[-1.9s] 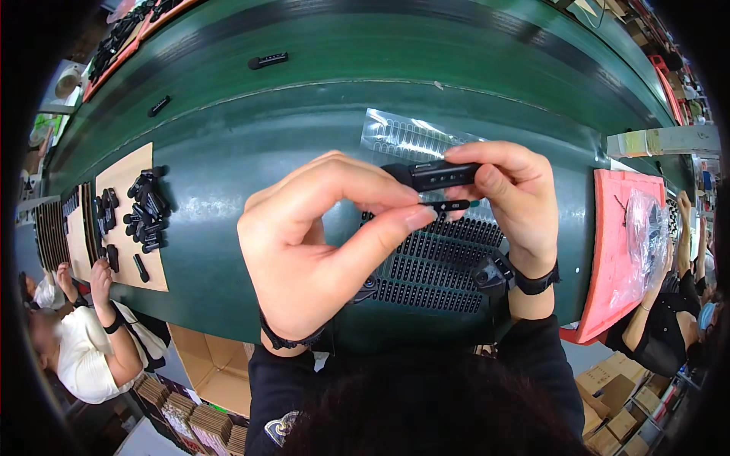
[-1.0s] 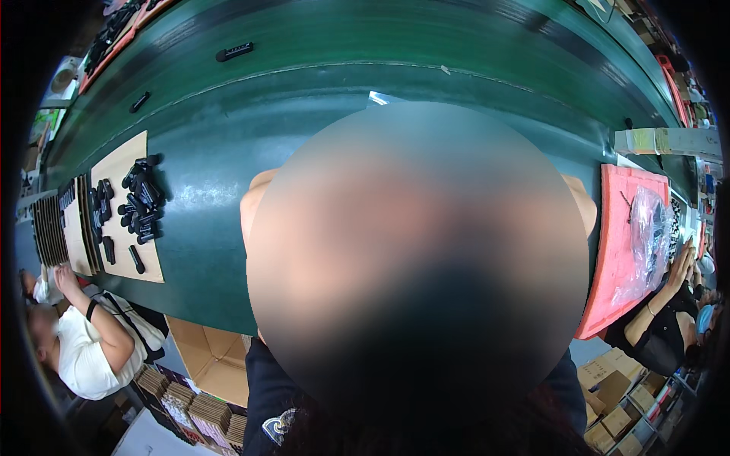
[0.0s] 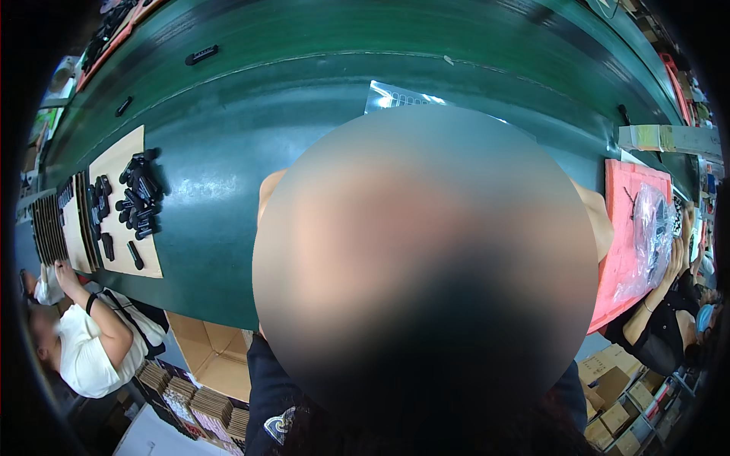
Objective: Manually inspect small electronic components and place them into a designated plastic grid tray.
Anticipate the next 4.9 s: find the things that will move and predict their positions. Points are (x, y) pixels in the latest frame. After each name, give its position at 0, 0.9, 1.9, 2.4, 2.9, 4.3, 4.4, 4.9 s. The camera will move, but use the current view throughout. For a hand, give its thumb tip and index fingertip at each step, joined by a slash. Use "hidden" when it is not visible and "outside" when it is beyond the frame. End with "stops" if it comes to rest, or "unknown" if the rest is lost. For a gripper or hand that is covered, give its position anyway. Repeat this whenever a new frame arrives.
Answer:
black clip-on microphone: (486, 202) (532, 194) (470, 20) (496, 20) stops
black clip-on microphone: (623, 114) (623, 114) (623, 114) (623, 114) (623, 114) (533, 173) (535, 166) (521, 204)
black sticker strip: (467, 184) (443, 145) hidden hidden hidden hidden hidden hidden
left hand: (444, 213)/(446, 194) (422, 145)/(419, 138) (382, 181)/(390, 171) (381, 193)/(385, 188) (388, 249)/(398, 248) (472, 203)/(330, 11) (473, 205)/(339, 15) (473, 204)/(351, 27)
right hand: (472, 232)/(482, 186) (473, 145)/(446, 122) (480, 35)/(481, 22) (405, 158)/(426, 137) (484, 85)/(481, 75) (543, 167)/(511, 139) (540, 160)/(512, 134) (487, 223)/(499, 162)

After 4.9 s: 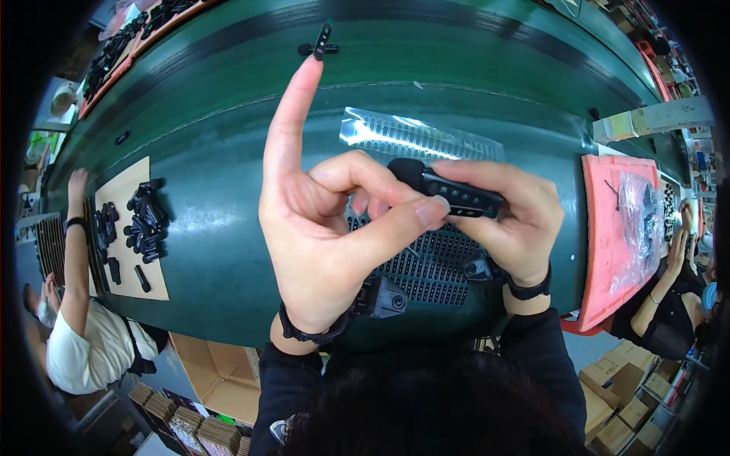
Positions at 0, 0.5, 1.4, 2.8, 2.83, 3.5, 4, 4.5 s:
black clip-on microphone: (447, 190) (447, 199) (442, 193) (470, 52) (467, 52) (339, 51) stops
black clip-on microphone: (594, 114) (594, 114) (594, 114) (594, 114) (594, 114) (554, 59) (457, 174) (460, 190)
black sticker strip: (323, 41) (333, 38) (359, 31) (349, 100) (341, 104) (402, 185) (473, 217) (477, 213)
left hand: (417, 200)/(315, 74) (423, 205)/(328, 74) (411, 179)/(344, 61) (324, 134)/(321, 107) (318, 135)/(316, 112) (377, 180)/(363, 175) (433, 207)/(413, 202) (451, 202)/(431, 207)
right hand: (443, 219)/(443, 165) (437, 224)/(444, 175) (444, 216)/(449, 175) (443, 55)/(447, 54) (446, 57)/(451, 55) (524, 73)/(533, 71) (460, 196)/(469, 151) (457, 216)/(471, 174)

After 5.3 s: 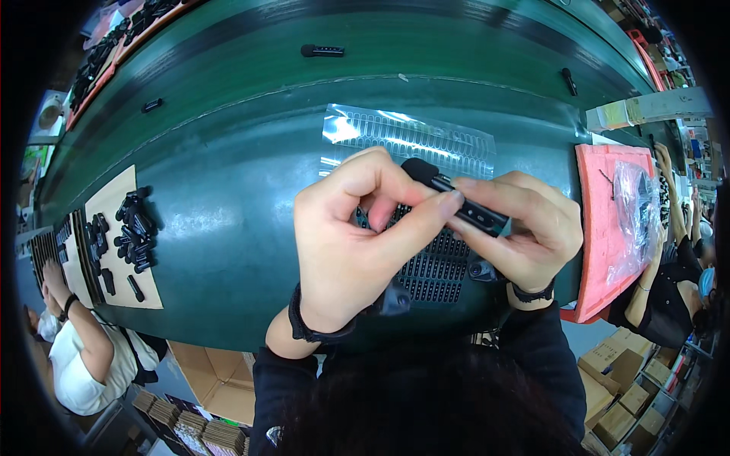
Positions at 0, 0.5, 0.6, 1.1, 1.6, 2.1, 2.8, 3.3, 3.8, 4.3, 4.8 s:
black clip-on microphone: (456, 197) (469, 179) (458, 153) (428, 92) (302, 34) stops
black clip-on microphone: (569, 81) (569, 81) (569, 81) (569, 81) (524, 60) (472, 43) (406, 180) (408, 182) (417, 178) (407, 144) (402, 79)
black sticker strip: (476, 214) (445, 180) (427, 160) hidden hidden hidden hidden hidden hidden hidden hidden
black sticker strip: hidden hidden hidden hidden hidden (369, 161) (424, 198) (433, 197) (447, 195) (431, 150) hidden
left hand: (440, 199)/(421, 205) (427, 176)/(423, 160) (416, 160)/(412, 147) (388, 129)/(380, 116) (340, 132)/(335, 112) (352, 173)/(336, 117) (377, 203)/(267, 81) (391, 199)/(279, 84) (401, 177)/(376, 116) (412, 152)/(402, 140) (385, 135)/(370, 111)
right hand: (449, 216)/(465, 178) (444, 198)/(444, 151) (439, 181)/(434, 136) (428, 95)/(408, 83) (496, 54)/(512, 41) (493, 49)/(479, 38) (420, 206)/(418, 157) (422, 209)/(425, 162) (437, 206)/(438, 167) (447, 161)/(428, 126) (441, 84)/(419, 65)

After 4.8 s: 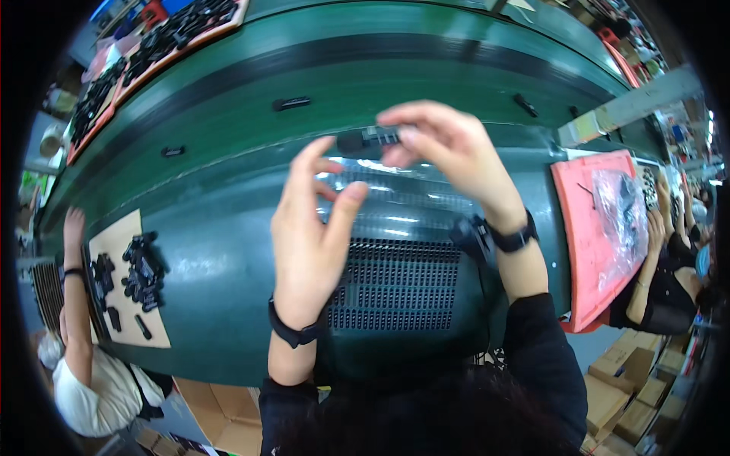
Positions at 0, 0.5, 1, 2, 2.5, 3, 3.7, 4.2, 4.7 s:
black clip-on microphone: (374, 139) (421, 92) stops
black clip-on microphone: (525, 105) (489, 92) (455, 82) (353, 237) (361, 235) (361, 219) (362, 201) (372, 192) (389, 126)
black sticker strip: hidden hidden (325, 217) (381, 249) (385, 246) (385, 221) (385, 196) hidden hidden
left hand: (364, 189)/(350, 168) (317, 199)/(307, 167) (339, 217)/(332, 184) (353, 257)/(294, 239) (361, 250)/(308, 239) (365, 237)/(329, 232) (358, 195)/(358, 183) (362, 191)/(365, 174) (345, 188)/(348, 167)
right hand: (411, 135)/(390, 119) (472, 89)/(488, 76) (469, 90)/(459, 88) (383, 251)/(385, 214) (394, 255)/(392, 212) (395, 255)/(396, 215) (384, 211)/(381, 183) (399, 191)/(388, 172) (421, 125)/(406, 113)

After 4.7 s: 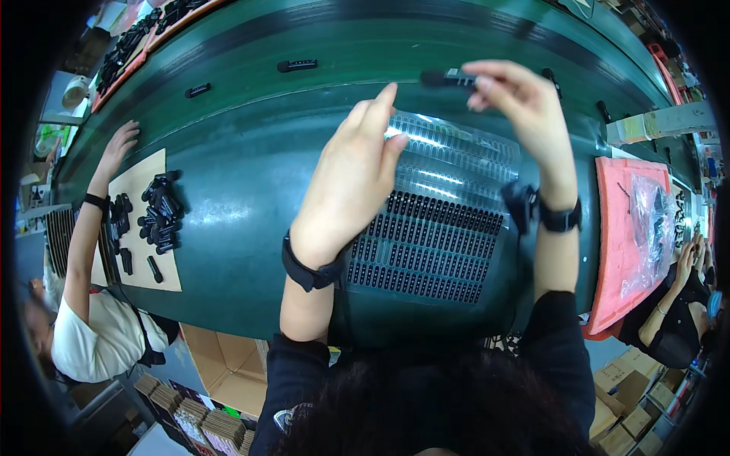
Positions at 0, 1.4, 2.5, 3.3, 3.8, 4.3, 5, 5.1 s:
black clip-on microphone: (451, 79) (330, 40) stops
black clip-on microphone: (551, 82) (551, 82) (504, 181) (495, 187) (486, 190) (518, 165) (468, 55) (462, 54)
black sticker strip: hidden hidden (506, 209) (509, 206) (509, 199) (472, 160) hidden hidden
black sticker strip: hidden hidden (441, 48) (448, 57) (446, 53) (418, 35) (406, 101) (405, 109)
left hand: (398, 133)/(403, 112) (419, 251)/(424, 248) (461, 207)/(404, 74) (463, 202)/(423, 78) (452, 179)/(433, 72) (455, 156)/(409, 57) (394, 120)/(385, 105) (390, 125)/(382, 114)
right hand: (482, 84)/(468, 70) (460, 119)/(463, 99) (489, 200)/(503, 138) (488, 212)/(513, 148) (487, 205)/(508, 147) (484, 159)/(466, 137) (455, 54)/(465, 48) (473, 57)/(492, 42)

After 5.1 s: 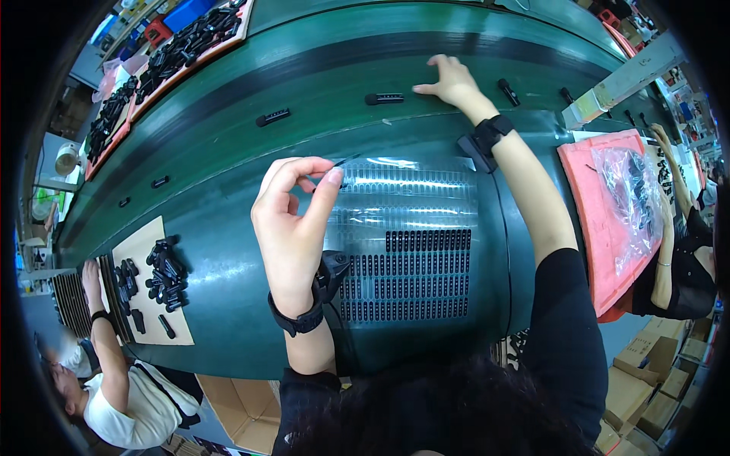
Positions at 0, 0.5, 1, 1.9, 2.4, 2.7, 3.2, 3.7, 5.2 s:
black clip-on microphone: (509, 91) (437, 85) (397, 173) (384, 200) (375, 203) (380, 196) (374, 184) (358, 101) (280, 116)
black clip-on microphone: (567, 96) (567, 96) (567, 96) (567, 96) (567, 96) (567, 96) (567, 96) hidden (412, 206)
black sticker strip: (347, 160) (379, 197) (405, 222) (414, 205) (420, 205) (425, 190) (407, 179) hidden hidden
black sticker strip: hidden hidden hidden hidden hidden hidden hidden (306, 193) (398, 219)
left hand: (337, 176)/(329, 168) (356, 206)/(343, 203) (370, 231)/(350, 238) (386, 213)/(369, 220) (388, 206)/(369, 215) (395, 194)/(390, 195) (386, 181)/(379, 181) (292, 168)/(270, 144) (368, 229)/(292, 137)
right hand: (420, 85)/(435, 66) (439, 90)/(442, 80) (423, 172)/(417, 140) (421, 213)/(445, 118) (422, 213)/(433, 124) (423, 198)/(441, 113) (419, 171)/(400, 161) (374, 96)/(380, 83) (402, 228)/(395, 189)

